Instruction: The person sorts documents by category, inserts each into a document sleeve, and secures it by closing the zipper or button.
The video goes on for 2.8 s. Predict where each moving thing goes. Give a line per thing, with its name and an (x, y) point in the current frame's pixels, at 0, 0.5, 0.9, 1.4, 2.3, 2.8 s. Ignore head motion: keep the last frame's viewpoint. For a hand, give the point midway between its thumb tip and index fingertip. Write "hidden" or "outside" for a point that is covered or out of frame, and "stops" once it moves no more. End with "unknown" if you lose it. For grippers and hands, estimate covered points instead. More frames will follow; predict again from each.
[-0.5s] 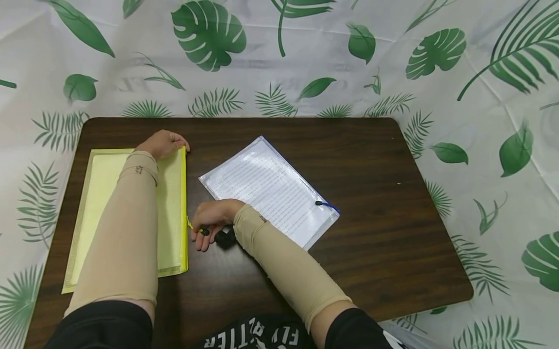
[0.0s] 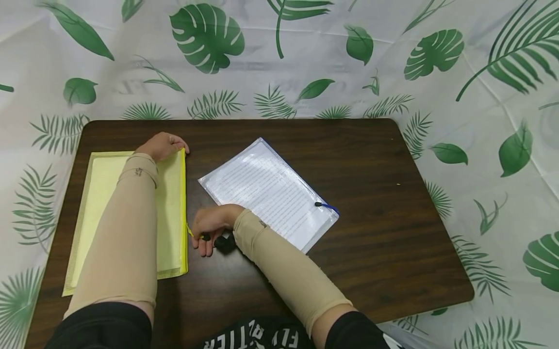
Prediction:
right hand: (198, 242) (198, 244) (199, 244) (199, 245) (201, 250) (204, 258)

